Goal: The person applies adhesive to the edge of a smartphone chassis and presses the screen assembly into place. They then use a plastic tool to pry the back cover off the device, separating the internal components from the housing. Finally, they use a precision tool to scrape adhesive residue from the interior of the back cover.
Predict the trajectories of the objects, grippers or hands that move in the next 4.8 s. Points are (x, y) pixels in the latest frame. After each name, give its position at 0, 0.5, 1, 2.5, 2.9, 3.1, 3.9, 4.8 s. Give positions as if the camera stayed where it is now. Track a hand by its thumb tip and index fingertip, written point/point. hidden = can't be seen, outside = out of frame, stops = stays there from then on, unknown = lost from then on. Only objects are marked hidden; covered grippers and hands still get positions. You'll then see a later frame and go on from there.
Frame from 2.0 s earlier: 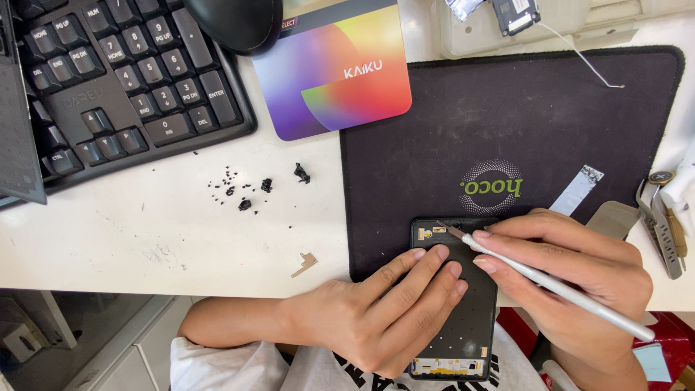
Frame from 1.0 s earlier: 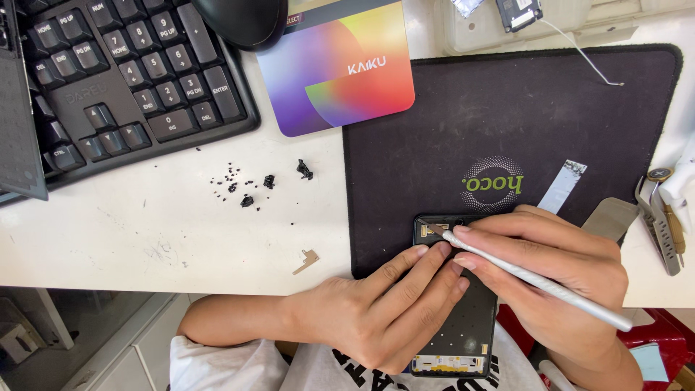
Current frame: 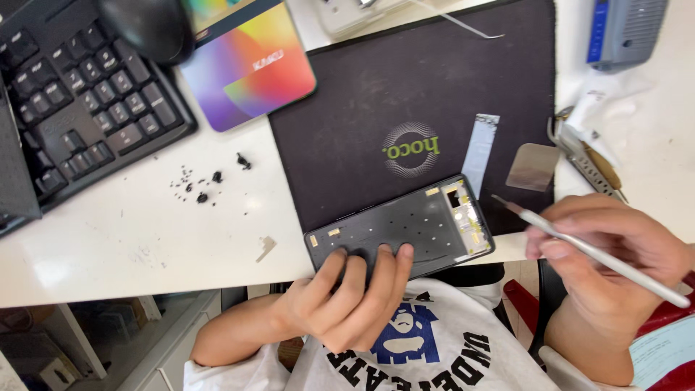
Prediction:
black smartphone chassis: (399, 234) (393, 243) (389, 249) (379, 248) (379, 247) (380, 245) (403, 310) (432, 301)
silver precision knife: (592, 251) (552, 230) (513, 205) (493, 287) (494, 287) (494, 286) (567, 266) (625, 376)
pale blue plastic strip: (479, 155) (479, 155) (480, 151) (540, 116) stops
left hand: (381, 275)/(402, 244) (385, 271)/(391, 252) (368, 279)/(387, 255) (366, 282)/(380, 251) (369, 286)/(379, 249) (370, 283)/(379, 249) (371, 303)/(377, 291) (380, 275)/(405, 283)
right hand: (550, 235)/(565, 220) (503, 224)/(490, 204) (476, 200)/(474, 182) (465, 258)/(476, 240) (466, 257)/(477, 242) (467, 254)/(476, 240) (492, 289)/(509, 250) (509, 339)/(541, 344)

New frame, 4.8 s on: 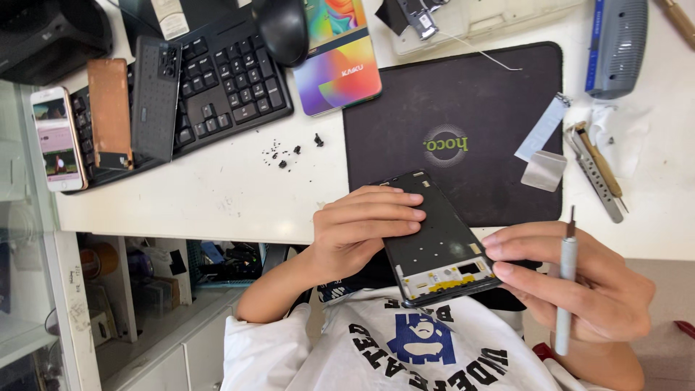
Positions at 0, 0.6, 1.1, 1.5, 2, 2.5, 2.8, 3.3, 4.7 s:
black smartphone chassis: (432, 237) (440, 231) (433, 226) (433, 222) (434, 222) (438, 233) (442, 230) (437, 225) (436, 199)
silver precision knife: (567, 280) (580, 256) (572, 240) (572, 237) (568, 234) (568, 265) (563, 276) (559, 285) (558, 238)
left hand: (396, 228)/(414, 224) (404, 228)/(415, 219) (411, 226)/(412, 215) (405, 226)/(403, 222) (408, 227)/(404, 221) (406, 234)/(404, 228) (406, 237)/(404, 229) (428, 277)/(446, 275) (428, 232)/(449, 209)
right hand: (488, 265)/(506, 255) (522, 234)/(529, 230) (514, 227)/(527, 218) (516, 218)/(527, 213) (510, 218)/(524, 210) (505, 260)/(520, 248) (496, 269)/(512, 257) (497, 272)/(506, 260) (518, 216)/(515, 208)

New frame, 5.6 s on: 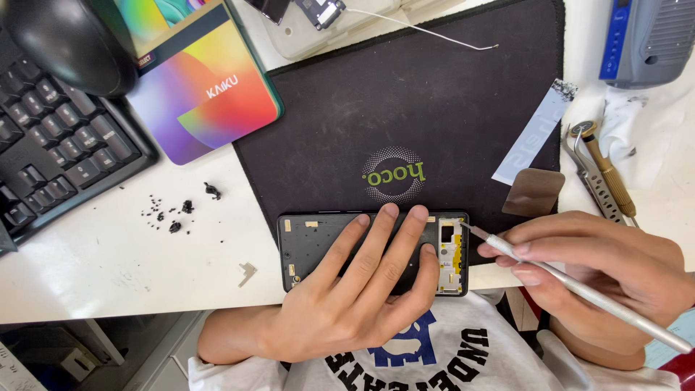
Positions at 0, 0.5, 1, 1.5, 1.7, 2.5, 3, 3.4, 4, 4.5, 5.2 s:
silver precision knife: (576, 287) (567, 290) (560, 293) (558, 284) (559, 284) (510, 280) (510, 277) (525, 279) (492, 275) (499, 276) (460, 275)
left hand: (417, 268)/(416, 247) (415, 270)/(415, 250) (416, 271)/(415, 251) (416, 274)/(415, 250) (415, 272)/(412, 251) (402, 286)/(417, 243) (399, 289)/(414, 244) (397, 287)/(410, 244) (400, 281)/(409, 243) (395, 284)/(407, 245) (395, 277)/(394, 253)
right hand: (518, 259)/(520, 238) (506, 261)/(511, 244) (502, 261)/(509, 245) (491, 248)/(501, 237) (489, 247)/(499, 236) (452, 255)/(466, 233) (454, 244)/(464, 227) (461, 237)/(472, 225) (438, 249)/(450, 227) (438, 241)/(447, 223) (409, 251)/(414, 228)

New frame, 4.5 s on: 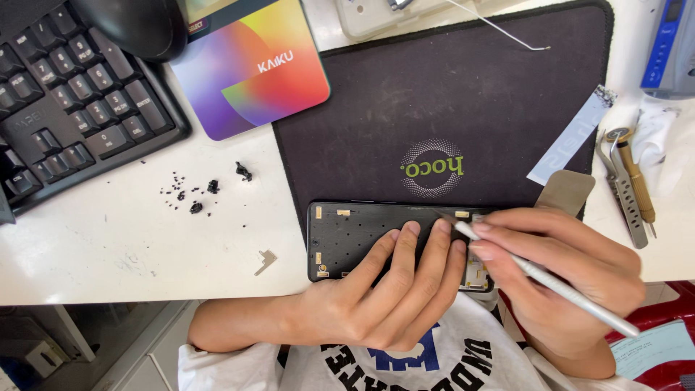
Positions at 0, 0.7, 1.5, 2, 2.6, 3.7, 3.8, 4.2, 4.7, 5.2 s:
black smartphone chassis: (403, 245) (406, 245) (411, 251) stops
silver precision knife: (536, 273) (496, 270) (565, 266) (559, 263) (556, 261) (558, 264) (556, 263) (559, 256) (557, 259) (544, 257)
left hand: (429, 276)/(443, 237) (430, 269)/(429, 245) (434, 277)/(450, 244) (439, 300)/(451, 248) (439, 298)/(451, 252) (443, 303)/(452, 251) (445, 298)/(451, 249) (445, 279)/(454, 250) stops
right hand: (472, 235)/(485, 217) (440, 244)/(452, 220) (493, 249)/(514, 228) (508, 244)/(516, 230) (507, 244)/(514, 229) (507, 245)/(512, 233) (507, 245)/(511, 234) (514, 246)/(511, 228) (510, 248)/(504, 227) (509, 250)/(504, 227)

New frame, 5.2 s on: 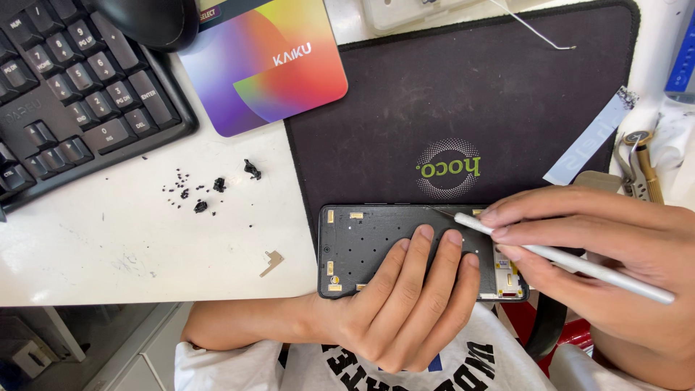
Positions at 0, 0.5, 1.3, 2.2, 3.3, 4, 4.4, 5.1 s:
silver precision knife: (554, 255) (579, 253) (562, 256) (559, 261) (545, 265) (548, 268) (550, 266) (519, 269)
right hand: (517, 248)/(513, 225) (532, 243)/(529, 225) (520, 228)/(534, 215) (508, 236)/(525, 226) (504, 242)/(519, 230) (493, 244)/(511, 230) (496, 240)/(512, 226) (473, 247)/(491, 229)

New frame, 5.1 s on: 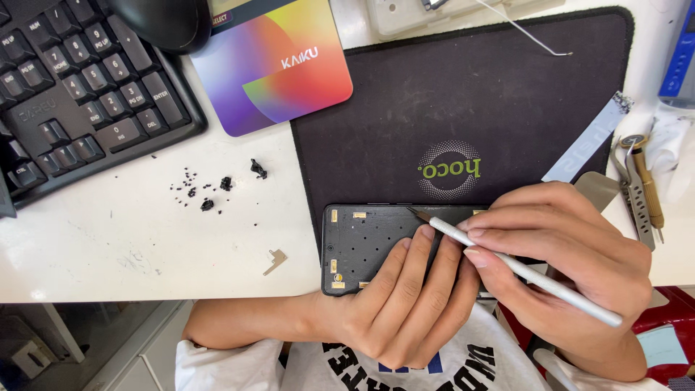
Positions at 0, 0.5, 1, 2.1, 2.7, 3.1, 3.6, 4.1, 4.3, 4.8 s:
silver precision knife: (516, 265) (552, 260) (552, 258) (551, 260) (549, 262) (544, 265) (524, 261) (539, 268) (518, 261) (540, 262)
right hand: (471, 245)/(489, 227) (506, 243)/(519, 221) (505, 243)/(518, 220) (500, 246)/(508, 220) (503, 250)/(504, 221) (498, 254)/(497, 223) (488, 258)/(489, 225) (494, 262)/(491, 229) (484, 256)/(486, 225) (490, 250)/(493, 221)

